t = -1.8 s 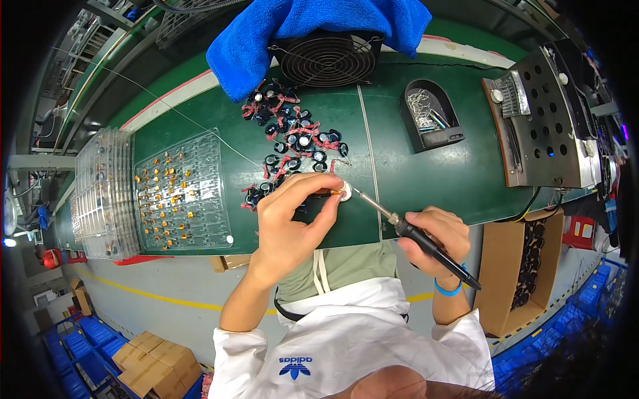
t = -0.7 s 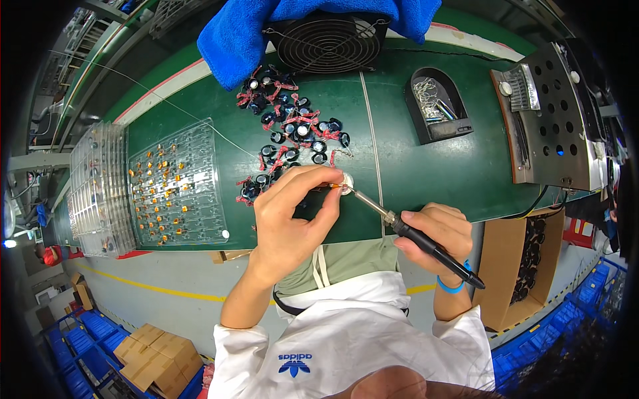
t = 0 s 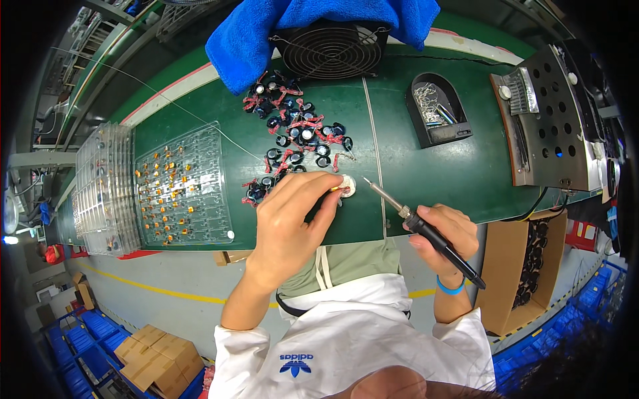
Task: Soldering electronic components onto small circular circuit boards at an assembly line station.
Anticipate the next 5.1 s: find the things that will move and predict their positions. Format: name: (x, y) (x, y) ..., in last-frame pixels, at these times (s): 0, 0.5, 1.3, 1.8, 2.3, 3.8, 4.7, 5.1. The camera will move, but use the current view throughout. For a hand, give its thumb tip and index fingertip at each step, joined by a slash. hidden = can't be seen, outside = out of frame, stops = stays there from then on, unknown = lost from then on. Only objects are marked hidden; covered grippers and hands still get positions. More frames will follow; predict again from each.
soldering iron: (421, 227) (416, 209) (429, 196) (419, 193) (418, 200) (385, 203) stops
small black speaker with red wires and orange board: (337, 191) (338, 191) (132, 192) (88, 195) hidden hidden hidden hidden
tiny orange circuit board: hidden hidden hidden hidden hidden hidden (190, 181) (215, 189)
left hand: (332, 192)/(337, 177) (332, 191)/(335, 174) (298, 194)/(294, 183) (87, 191)/(82, 188) (90, 196)/(84, 191) (338, 197)/(336, 182) (190, 199)/(191, 184) (216, 194)/(217, 183)
right hand: (402, 238)/(417, 208) (387, 214)/(392, 196) (404, 197)/(420, 173) (397, 192)/(407, 170) (395, 200)/(403, 177) (368, 208)/(366, 193) (368, 204)/(370, 192) (373, 202)/(375, 186)

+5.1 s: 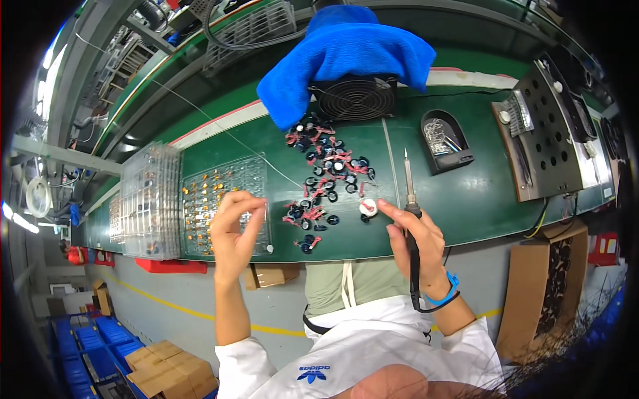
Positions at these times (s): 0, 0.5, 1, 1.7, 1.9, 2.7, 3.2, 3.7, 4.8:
soldering iron: (412, 221) (443, 243) (425, 256) (425, 256) (426, 257) (426, 258) (425, 258) (425, 259) (436, 223)
small black speaker with red wires: (364, 217) (364, 217) (364, 217) (364, 217) (364, 217) (371, 217) (371, 217) (371, 218) (157, 159)
tiny orange circuit board: (267, 203) (367, 200) (375, 206) (378, 208) (379, 209) (378, 209) (378, 209) (378, 210) (152, 156)
left hand: (267, 208)/(269, 199) (356, 202)/(366, 193) (368, 205)/(372, 198) (369, 205)/(375, 197) (369, 206)/(376, 197) (369, 212)/(377, 200) (369, 213)/(378, 199) (369, 214)/(378, 200) (153, 163)/(150, 157)
right hand: (399, 223)/(400, 207) (422, 260)/(435, 228) (411, 260)/(426, 242) (407, 257)/(421, 240) (408, 259)/(423, 241) (410, 259)/(422, 242) (408, 259)/(421, 241) (408, 260)/(421, 243) (426, 229)/(435, 200)

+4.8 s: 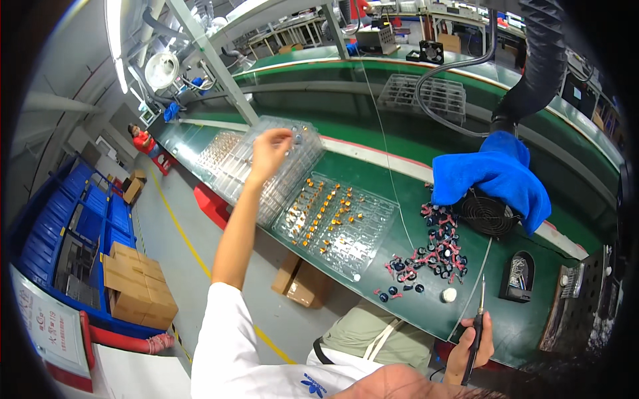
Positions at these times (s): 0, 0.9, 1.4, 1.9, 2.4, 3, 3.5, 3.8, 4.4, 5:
soldering iron: (477, 329) (481, 327) (475, 331) (459, 319) (466, 323) (474, 330) (459, 352) (452, 351) (452, 349) (455, 352)
small black speaker with red wires: hidden (400, 256) (434, 306) (440, 301) stops
tiny orange circuit board: hidden hidden hidden hidden (359, 215) (403, 242) (449, 291) stops
left hand: (291, 139)/(292, 133) (390, 258)/(397, 253) (429, 289)/(437, 280) (447, 287)/(455, 275) (354, 218)/(358, 208) (394, 246)/(404, 240) (445, 289)/(450, 285) stops
right hand: (470, 330)/(485, 313) (462, 332)/(479, 314) (453, 325)/(463, 318) (443, 318)/(448, 308) (447, 314)/(456, 307) (455, 323)/(467, 315) (449, 352)/(465, 337) (445, 344)/(458, 333) (443, 341)/(456, 331) (448, 345)/(460, 337)

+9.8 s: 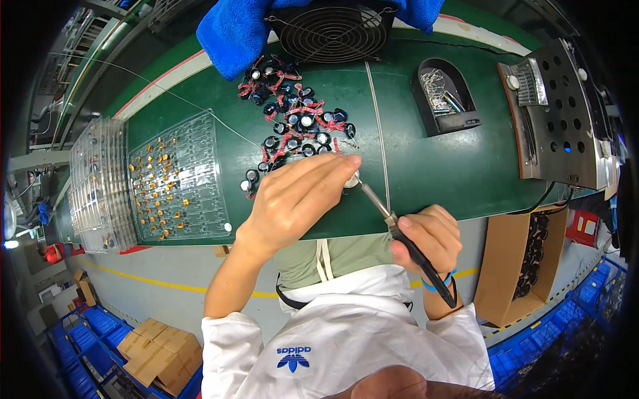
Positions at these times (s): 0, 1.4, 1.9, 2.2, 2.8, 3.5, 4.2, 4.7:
soldering iron: (404, 240) (419, 236) (430, 215) (380, 192) (418, 206) (397, 244) (395, 244) (410, 238)
small black speaker with red wires: hidden (334, 192) (333, 187) (331, 188) (333, 186) (339, 186) (339, 186) (345, 182)
left hand: (335, 174)/(350, 159) (334, 199)/(326, 185) (327, 190)/(327, 177) (329, 192)/(330, 179) (331, 186)/(332, 175) (332, 187)/(335, 181) (331, 188)/(333, 181) (336, 184)/(338, 175)
right hand: (383, 243)/(398, 220) (398, 259)/(419, 211) (385, 233)/(404, 203) (347, 200)/(355, 180) (380, 203)/(392, 181) (379, 241)/(392, 221) (378, 240)/(391, 222) (389, 234)/(407, 212)

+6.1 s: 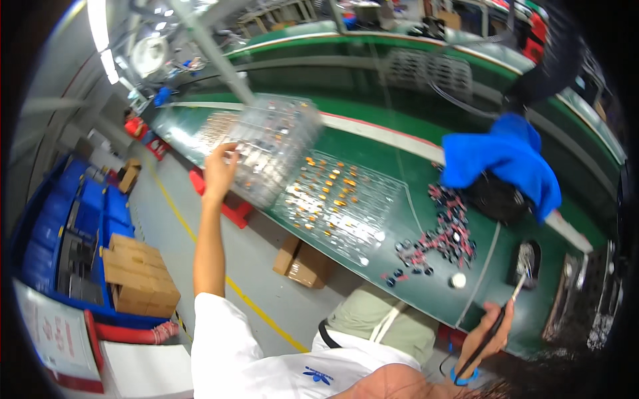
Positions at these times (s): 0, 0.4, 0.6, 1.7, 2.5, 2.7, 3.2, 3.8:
soldering iron: (497, 323) (484, 314) (481, 313) (483, 314) (469, 307) (476, 311) (460, 310) (479, 310)
small black speaker with red wires: hidden (398, 245) (398, 245) (416, 248) (448, 284) stops
small black speaker with red wires: hidden (406, 242) (406, 242) (412, 229) (403, 227) stops
left hand: (236, 155)/(234, 145) (382, 252)/(394, 237) (389, 255)/(401, 240) (405, 245)/(409, 241) (440, 291)/(447, 286) (440, 285)/(448, 277) (441, 277)/(449, 273) (336, 224)/(346, 216)
right hand: (493, 312)/(510, 299) (471, 307)/(478, 299) (465, 305)/(474, 299) (470, 302)/(477, 296) (457, 301)/(463, 294) (464, 301)/(472, 297) (453, 302)/(454, 295) (463, 300)/(475, 292)

